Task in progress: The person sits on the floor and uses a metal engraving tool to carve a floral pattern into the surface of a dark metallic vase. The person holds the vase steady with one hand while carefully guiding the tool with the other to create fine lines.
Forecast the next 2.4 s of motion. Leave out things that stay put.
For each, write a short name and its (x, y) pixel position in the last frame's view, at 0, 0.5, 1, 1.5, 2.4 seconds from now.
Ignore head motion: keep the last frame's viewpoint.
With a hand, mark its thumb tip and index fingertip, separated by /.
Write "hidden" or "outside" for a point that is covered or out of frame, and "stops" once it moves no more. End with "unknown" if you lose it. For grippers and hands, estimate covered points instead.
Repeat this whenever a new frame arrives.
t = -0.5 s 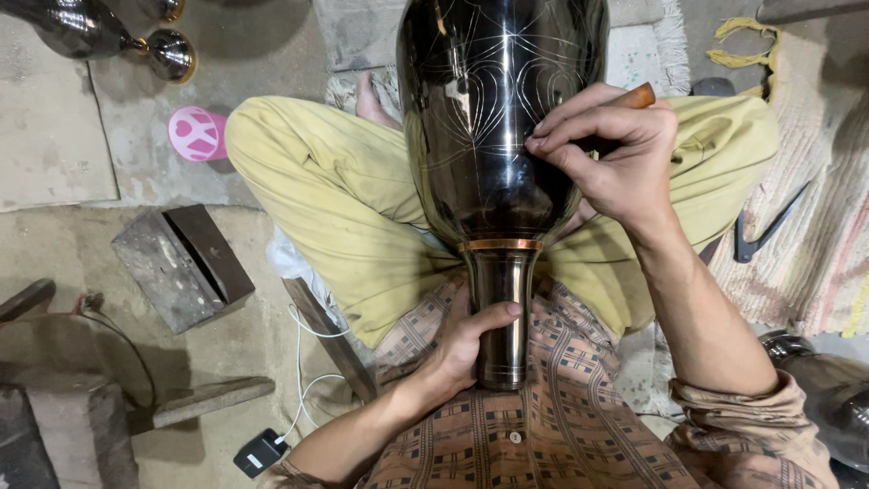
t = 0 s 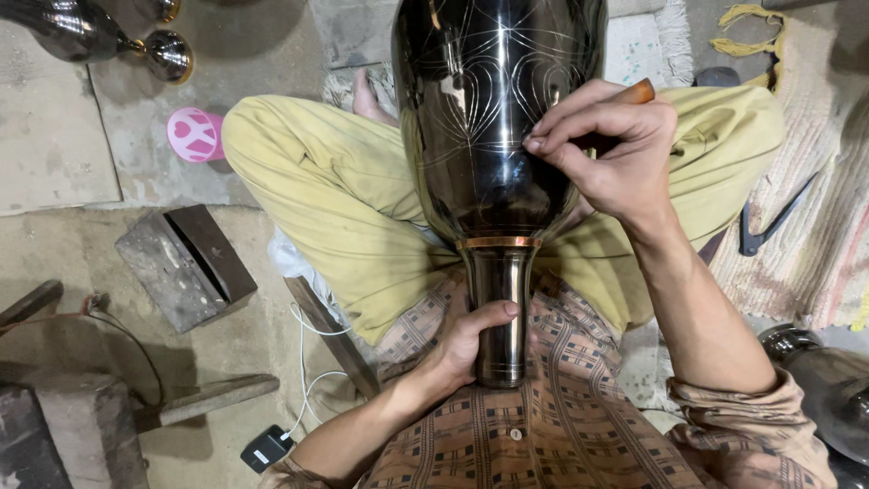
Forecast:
orange-handled engraving tool: (597, 115) (605, 123) (611, 130) (617, 139) (622, 164)
left hand: (513, 307)/(521, 285) (512, 310)/(529, 300) (514, 310)/(537, 316) (516, 306)/(538, 302) (519, 306)/(534, 292)
right hand: (536, 136)/(544, 143) (546, 144)/(551, 151) (550, 149)/(559, 158) (556, 157)/(567, 166) (563, 173)/(575, 184)

